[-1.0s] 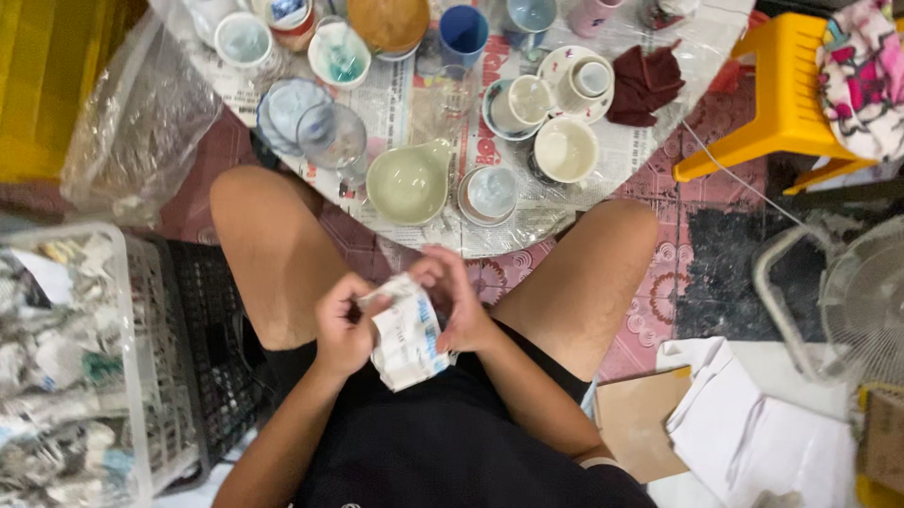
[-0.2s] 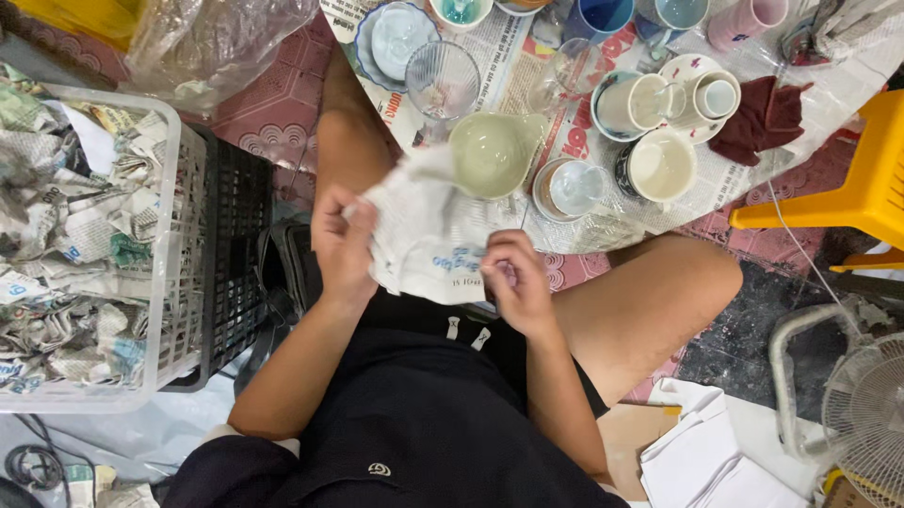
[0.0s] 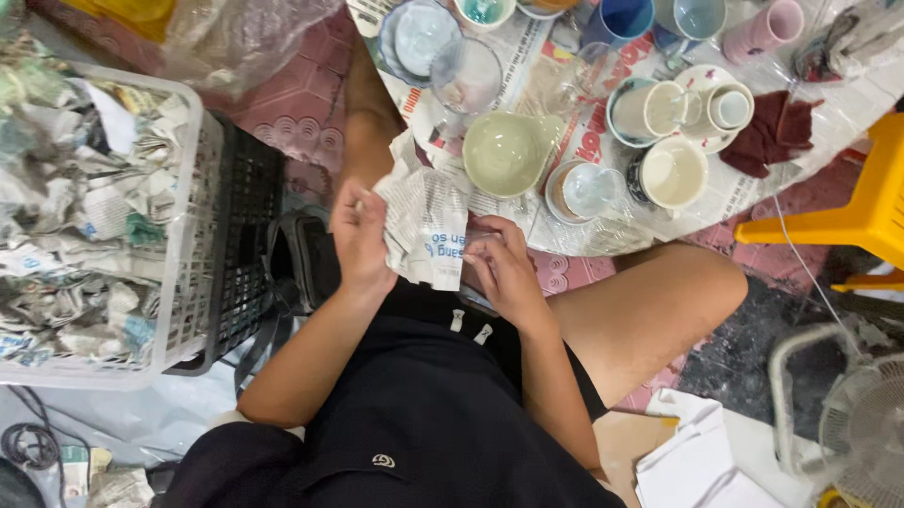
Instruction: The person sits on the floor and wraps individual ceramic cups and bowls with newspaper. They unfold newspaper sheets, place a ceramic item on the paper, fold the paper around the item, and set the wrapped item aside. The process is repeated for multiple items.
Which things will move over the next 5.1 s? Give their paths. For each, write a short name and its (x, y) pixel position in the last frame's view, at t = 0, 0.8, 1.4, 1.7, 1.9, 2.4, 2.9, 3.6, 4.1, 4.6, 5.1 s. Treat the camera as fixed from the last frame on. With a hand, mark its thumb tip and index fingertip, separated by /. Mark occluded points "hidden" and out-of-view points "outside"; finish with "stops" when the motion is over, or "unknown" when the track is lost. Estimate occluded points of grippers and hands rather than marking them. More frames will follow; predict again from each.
newspaper sheet with blue headline: (424, 219) (438, 266) (401, 261) (404, 232) (398, 257) (429, 246) (401, 236) (358, 235) (365, 215) (382, 203) (403, 203)
left hand: (382, 200)/(380, 208) (393, 214)/(391, 218) (375, 224)/(339, 175) (375, 201)/(374, 190) (377, 228)/(369, 215) (410, 216)/(404, 159) (333, 226)/(321, 215) (439, 254)/(426, 195) (451, 246)/(442, 180) (464, 245)/(460, 198) (462, 232)/(463, 196)
right hand: (473, 257)/(477, 248) (488, 244)/(495, 228) (490, 231)/(483, 233) (478, 240)/(494, 218) (461, 274)/(512, 219) (487, 252)/(473, 254) (487, 250)/(474, 247) (454, 273)/(452, 265) (511, 274)/(520, 241) (522, 243)/(520, 231) (513, 248)/(512, 235)

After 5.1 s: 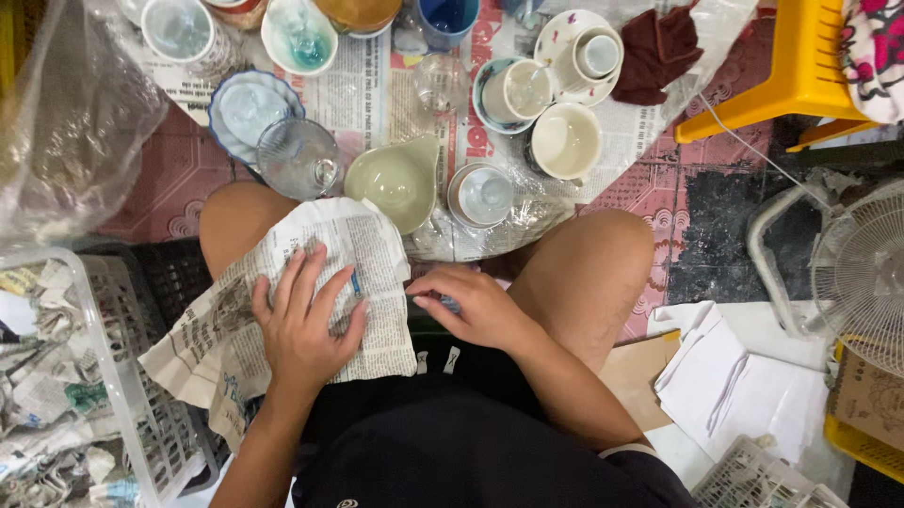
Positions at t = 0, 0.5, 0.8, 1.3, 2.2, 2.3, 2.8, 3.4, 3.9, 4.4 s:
newspaper sheet with blue headline: (285, 308) (342, 298) (350, 305) (347, 311) (371, 273) (370, 272) (328, 309) (268, 319) (234, 330) (244, 313)
small white dish with red motif: hidden hidden hidden outside outside outside (125, 97) (224, 368) (220, 368) (190, 401)
left hand: (366, 301)/(350, 268) (378, 302)/(366, 260) (383, 300)/(374, 262) (373, 301)/(368, 271) (400, 297)/(397, 276) (401, 291)/(396, 272) (361, 308)/(355, 288) (247, 372)/(205, 365) (109, 373)/(111, 369) (279, 395)/(231, 355)
right hand: (419, 302)/(413, 290) (424, 308)/(415, 297) (439, 299)/(431, 286) (341, 32)/(323, 17) outside outside (283, 147)/(263, 131) (305, 341)/(289, 347) (294, 337)/(279, 340) (310, 287)/(305, 256)

